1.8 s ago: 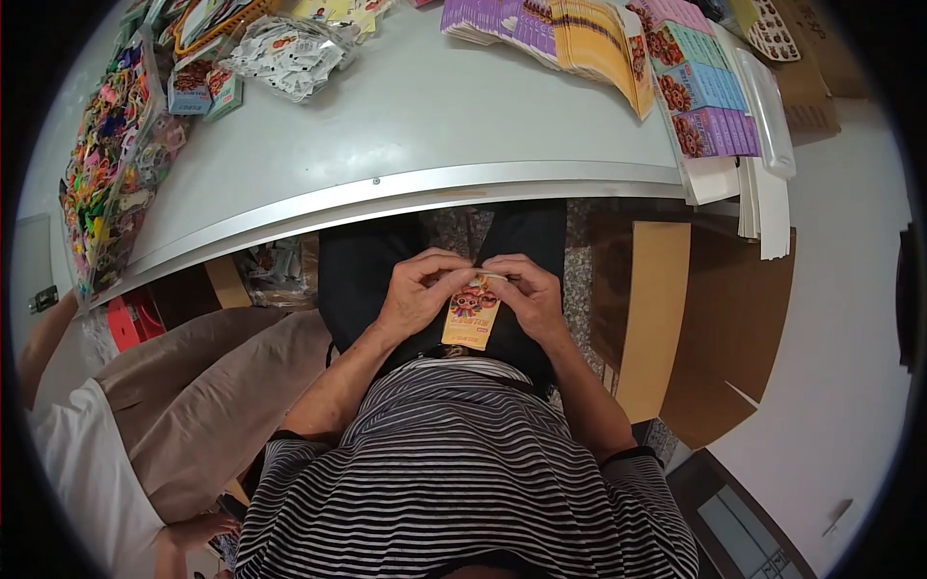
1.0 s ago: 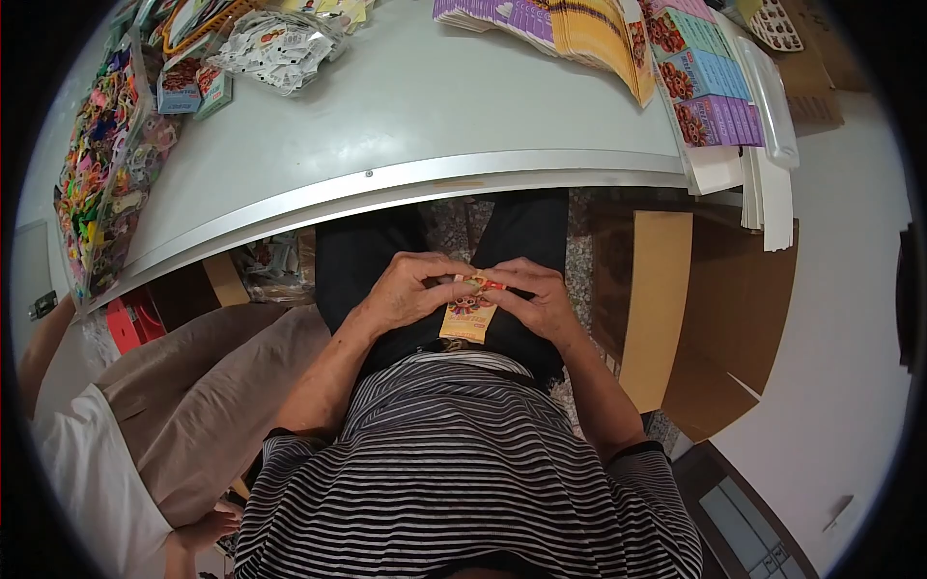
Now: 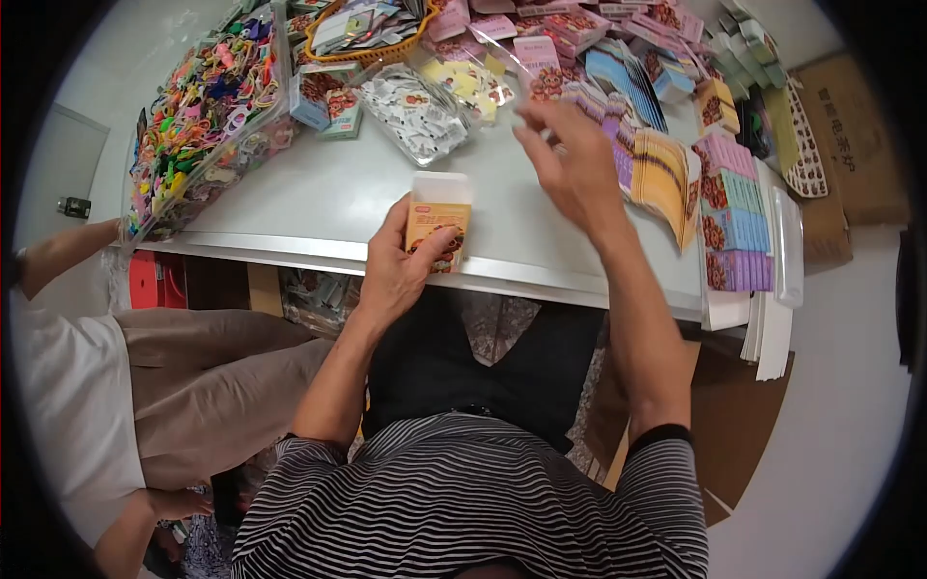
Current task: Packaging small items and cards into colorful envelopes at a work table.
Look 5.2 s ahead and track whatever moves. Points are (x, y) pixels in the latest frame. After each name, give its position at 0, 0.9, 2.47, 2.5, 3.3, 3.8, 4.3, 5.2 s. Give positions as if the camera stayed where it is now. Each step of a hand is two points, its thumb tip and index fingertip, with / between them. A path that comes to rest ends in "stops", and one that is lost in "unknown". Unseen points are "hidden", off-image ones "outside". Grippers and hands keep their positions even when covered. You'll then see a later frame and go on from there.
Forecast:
yellow printed carton: (437, 232) (460, 227) (460, 217) (461, 215) (462, 215) (461, 217) (462, 212) (461, 208)
small yellow sticker: hidden hidden (478, 65) (481, 64) (494, 56) (464, 191) hidden hidden
small white sticker packet: hidden hidden hidden hidden hidden hidden (451, 118) (476, 96)
left hand: (449, 231)/(435, 196) (466, 239)/(453, 203) (459, 234)/(451, 208) (459, 232)/(452, 207) (463, 231)/(457, 207) (464, 237)/(454, 208) (465, 233)/(458, 210) (462, 230)/(455, 206)
right hand: (523, 136)/(523, 112) (332, 33)/(339, 8) (479, 106)/(479, 89) (483, 86)/(485, 73) (490, 64)/(497, 61) (479, 195)/(489, 186) (451, 129)/(468, 119) (485, 109)/(490, 120)

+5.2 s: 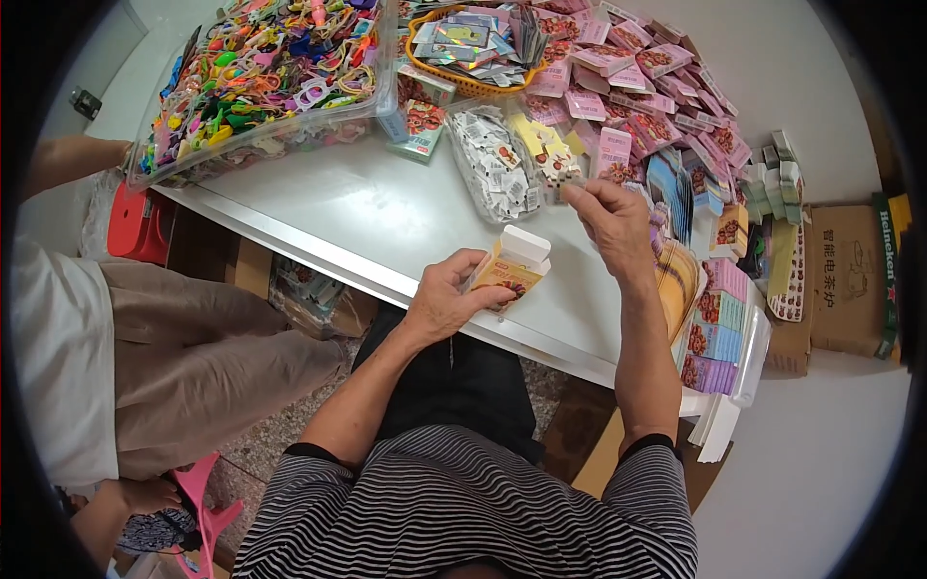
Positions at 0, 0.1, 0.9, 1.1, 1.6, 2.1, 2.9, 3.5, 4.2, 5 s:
small white sticker packet: (562, 177) (553, 179) (554, 169) (555, 173) (554, 178) (551, 174) (562, 174) (530, 246) hidden hidden
right hand: (567, 193)/(564, 202) (557, 177)/(553, 182) (550, 177)/(555, 197) (552, 180)/(556, 200) (553, 188)/(548, 180) (559, 183)/(557, 172) (561, 184)/(555, 190) (542, 256)/(539, 242) (362, 67)/(368, 56) (336, 52)/(341, 45)

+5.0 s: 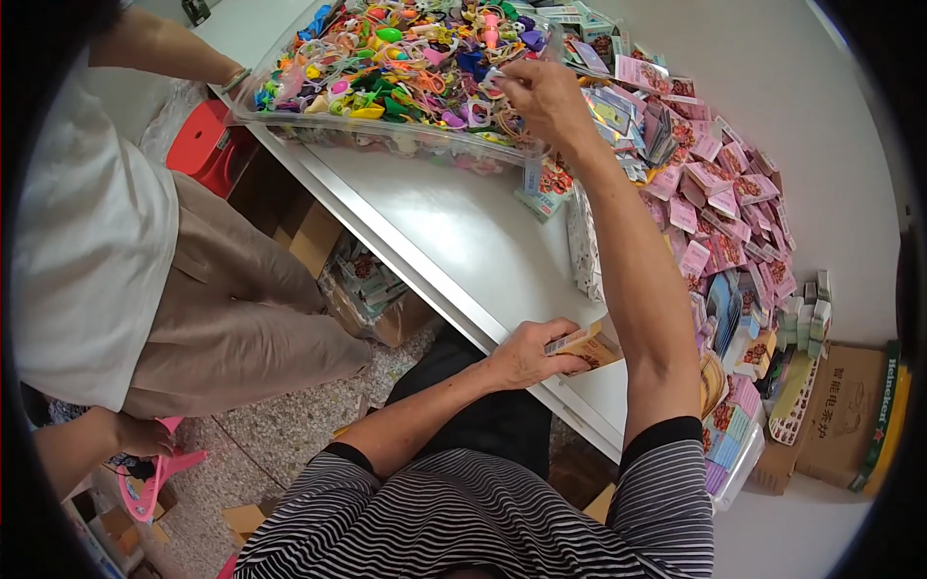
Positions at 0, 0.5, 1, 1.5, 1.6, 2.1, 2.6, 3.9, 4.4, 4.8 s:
yellow printed carton: (589, 345) (578, 348) (583, 331) (575, 321) (573, 329) (570, 335) (578, 344) (559, 335) stops
orange loop trinket: hidden (432, 84) (573, 89) (613, 307) (604, 316) (598, 336) (601, 327) (592, 337) stops
left hand: (582, 368)/(580, 339) (582, 369)/(580, 335) (579, 350)/(581, 331) (571, 346)/(569, 316) (571, 353)/(569, 321) (565, 358)/(567, 329) (572, 368)/(577, 337) (554, 355)/(560, 330) stops
right hand: (500, 83)/(503, 76) (433, 84)/(438, 68) (594, 88)/(582, 90) (624, 324)/(615, 317) (616, 337)/(608, 327) (604, 355)/(610, 347) (595, 357)/(602, 343) (567, 379)/(566, 348) (610, 347)/(613, 323) (611, 351)/(620, 339)

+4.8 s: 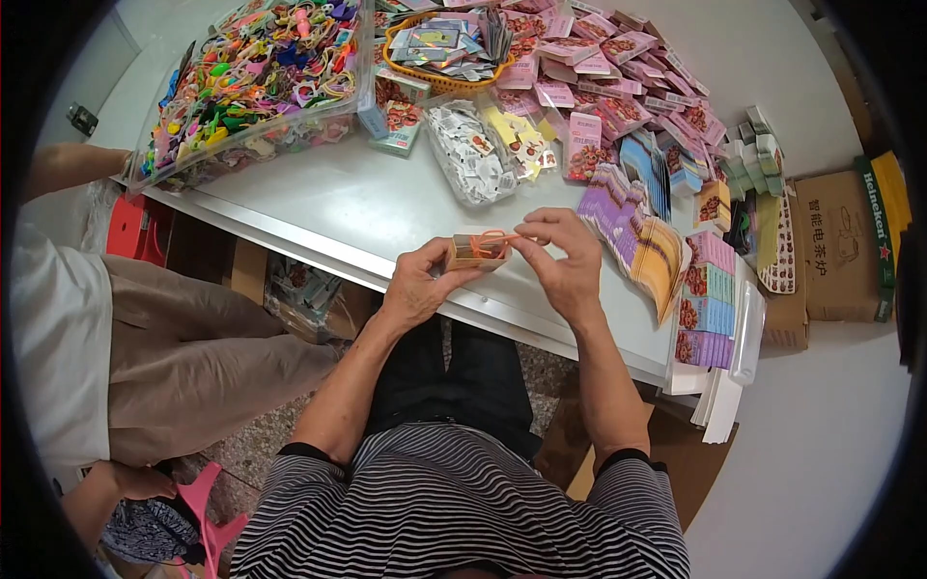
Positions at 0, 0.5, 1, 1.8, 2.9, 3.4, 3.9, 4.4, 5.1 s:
yellow printed carton: (477, 252) (475, 258) (473, 259) (476, 250) (479, 237) (482, 242) (486, 241) (471, 243) (321, 185)
left hand: (470, 275)/(469, 250) (470, 275)/(471, 249) (468, 279)/(470, 250) (447, 242)/(459, 232) (464, 237)/(471, 218) (470, 235)/(475, 228) (465, 250)/(474, 232) (465, 255)/(457, 209) (393, 200)/(370, 176)
right hand: (517, 245)/(519, 229) (492, 279)/(487, 247) (494, 283)/(489, 253) (512, 240)/(490, 234) (495, 252)/(494, 232) (501, 244)/(497, 232) (496, 261)/(494, 242) (498, 241)/(496, 223) (464, 253)/(461, 247)

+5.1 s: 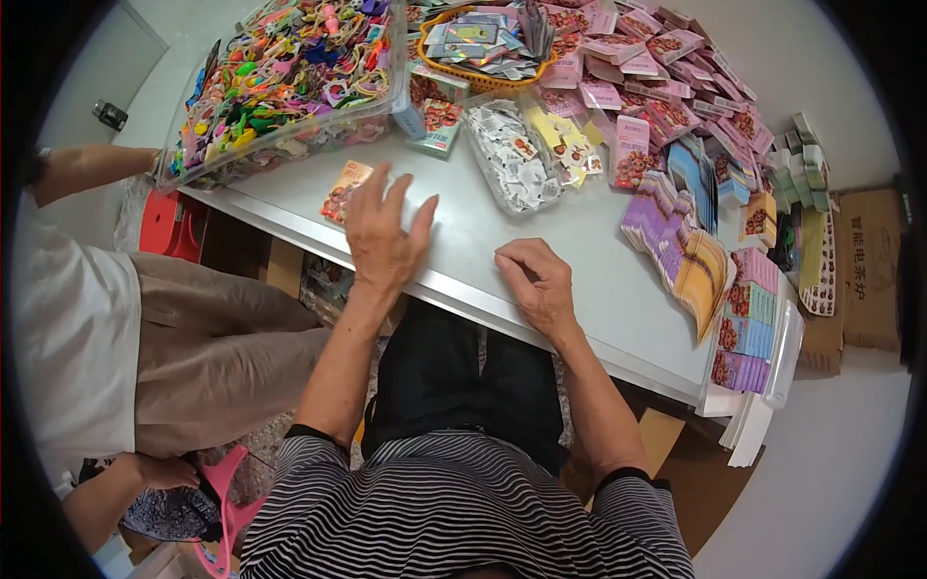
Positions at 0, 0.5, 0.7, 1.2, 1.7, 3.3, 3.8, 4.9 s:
yellow printed carton: hidden (720, 305) (720, 305) (720, 305) (720, 305) (720, 305) hidden (587, 403)
left hand: (430, 204)/(406, 179) (459, 201)/(450, 199) (459, 198)/(450, 198) (465, 201)/(457, 196) (465, 203)/(458, 201) (552, 226)/(547, 220) (624, 255)/(621, 247) (572, 440)/(601, 398)
right hand: (503, 262)/(500, 255) (503, 249)/(500, 246) (508, 244)/(504, 240) outside (576, 406)/(596, 388) (708, 326)/(726, 316) (708, 318)/(710, 318) (590, 436)/(604, 404)

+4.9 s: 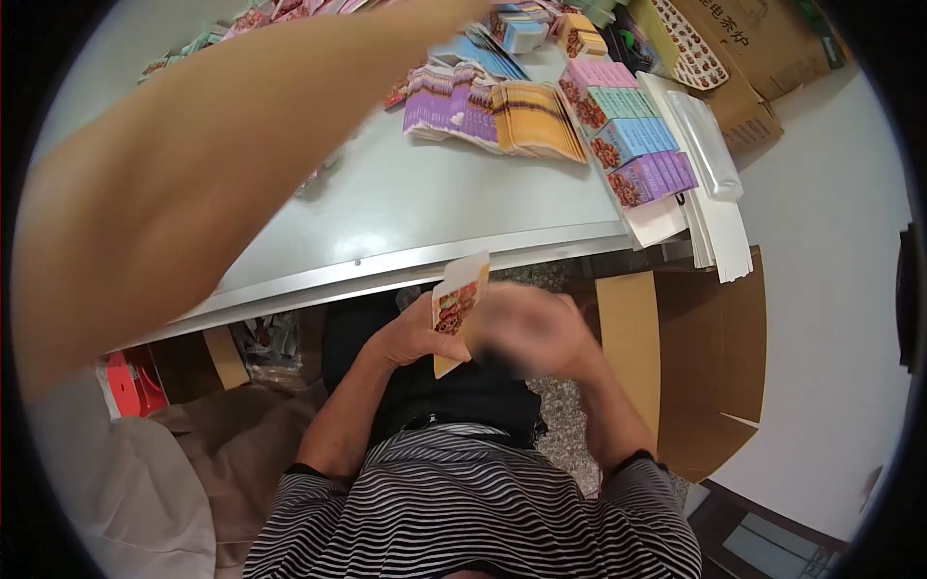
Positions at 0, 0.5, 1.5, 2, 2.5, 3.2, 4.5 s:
yellow printed carton: (458, 307) (450, 338) (461, 391) (460, 392) (460, 393) (443, 303) (339, 227)
left hand: (472, 354)/(493, 296) (471, 370)/(470, 338) (454, 364)/(451, 362) (456, 370)/(458, 359) (457, 368)/(463, 362) (399, 329)/(417, 320) (352, 234)/(338, 214)
right hand: (493, 339)/(482, 298) (477, 335)/(486, 321) (474, 364)/(476, 362) (479, 376)/(478, 365) (481, 369)/(473, 367) (473, 336)/(475, 318) (273, 45)/(283, 46)

